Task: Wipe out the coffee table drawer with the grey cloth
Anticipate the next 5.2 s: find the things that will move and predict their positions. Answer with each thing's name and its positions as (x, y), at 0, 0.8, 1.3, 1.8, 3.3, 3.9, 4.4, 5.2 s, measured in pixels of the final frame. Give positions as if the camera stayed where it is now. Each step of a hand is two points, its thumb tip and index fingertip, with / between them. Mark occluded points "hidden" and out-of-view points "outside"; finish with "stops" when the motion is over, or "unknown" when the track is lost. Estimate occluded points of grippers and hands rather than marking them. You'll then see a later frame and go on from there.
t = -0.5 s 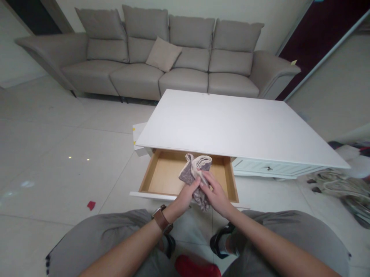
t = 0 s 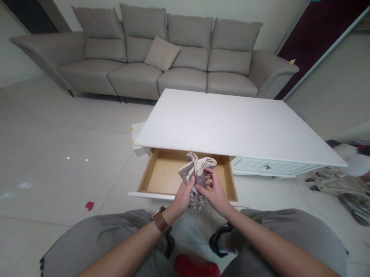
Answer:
grey patterned cloth: (197, 177) (195, 174) (199, 190) (194, 188) (211, 161) (202, 165) (166, 183) (225, 166)
wooden drawer with white front: (178, 178) (178, 178) (178, 178) (178, 178) (185, 177) (182, 177) (187, 177) (186, 178)
right hand: (197, 185)/(203, 170) (194, 193)/(190, 176) (209, 172)/(214, 162) (210, 176)/(205, 175) (218, 169)/(218, 164) (202, 173)/(196, 167) (173, 189)/(169, 187) (238, 168)/(230, 164)

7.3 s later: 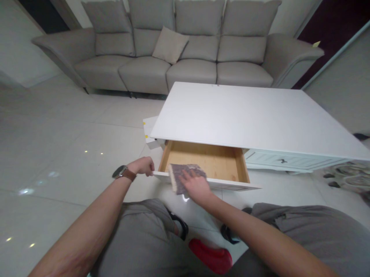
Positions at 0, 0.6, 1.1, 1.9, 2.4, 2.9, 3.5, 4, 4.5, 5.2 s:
grey patterned cloth: (185, 176) (219, 177) (172, 176) (191, 177) (216, 179) (210, 181) (200, 180) (255, 164) (243, 175) (237, 159)
wooden drawer with white front: (204, 164) (202, 163) (202, 163) (197, 163) (198, 162) (202, 165) (201, 164) (200, 164) (200, 161) (201, 157)
left hand: (147, 175)/(150, 175) (149, 175)/(152, 172) (147, 175)/(151, 173) (154, 177)/(154, 172) (154, 178)/(156, 170) (159, 179)/(164, 173) (159, 179)/(164, 176) (162, 179)/(169, 176) (164, 169)/(166, 167) (168, 157)/(170, 154)
right hand: (178, 183)/(172, 176) (214, 185)/(209, 174) (171, 183)/(165, 178) (188, 183)/(182, 175) (221, 190)/(209, 178) (207, 191)/(198, 179) (203, 192)/(192, 187) (267, 178)/(264, 164) (245, 187)/(234, 173) (235, 169)/(228, 157)

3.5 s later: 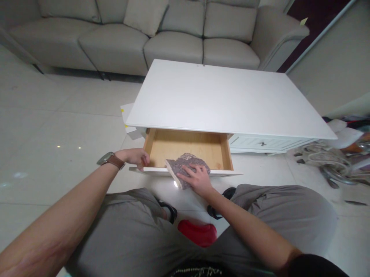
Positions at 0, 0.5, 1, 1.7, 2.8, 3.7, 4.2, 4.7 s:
grey patterned cloth: (186, 168) (240, 149) (229, 160) (224, 146) (204, 154) (203, 158) hidden hidden
wooden drawer with white front: (187, 152) (186, 152) (187, 149) (188, 145) stops
left hand: (141, 170)/(148, 166) (146, 170)/(153, 167) (148, 160)/(150, 157) (151, 146)/(153, 143) (152, 144)/(151, 149) (154, 145)/(154, 146) (153, 144)/(154, 146) (151, 144)/(152, 147)
right hand: (189, 179)/(178, 175) (250, 162)/(248, 149) (229, 171)/(220, 159) (221, 155)/(214, 144) (200, 164)/(198, 155) (200, 160)/(201, 152) unknown

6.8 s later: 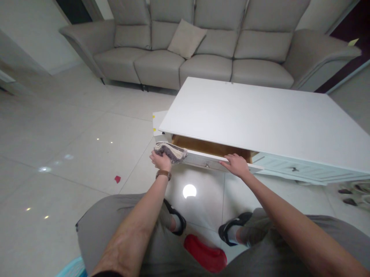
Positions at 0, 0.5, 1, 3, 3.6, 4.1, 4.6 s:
grey patterned cloth: (171, 152) (196, 168) (174, 162) (200, 173) (220, 179) (195, 183) (193, 177)
left hand: (166, 155)/(160, 150) (189, 168)/(188, 164) (169, 159)/(165, 157) (198, 168)/(197, 165) (213, 174)/(212, 173) (194, 171)/(192, 167) (193, 161)/(193, 159)
right hand: (221, 162)/(224, 161) (220, 162)/(224, 160) (220, 161)/(224, 160) (220, 162)/(223, 158) (221, 163)/(224, 159) (221, 164)/(224, 159) (206, 187)/(209, 168)

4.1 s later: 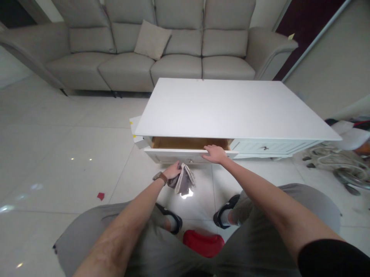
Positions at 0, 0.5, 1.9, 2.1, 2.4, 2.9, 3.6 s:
grey patterned cloth: (182, 179) (178, 174) (208, 146) (186, 148) (213, 149) (244, 105) (233, 120)
left hand: (179, 168)/(177, 164) (175, 159)/(175, 157) (177, 167)/(179, 154) unknown
right hand: (202, 156)/(204, 151) (188, 179)/(189, 161) (212, 160)/(207, 145) (189, 161)/(181, 148) (222, 158)/(212, 147) (244, 120)/(242, 106) (218, 153)/(218, 134)

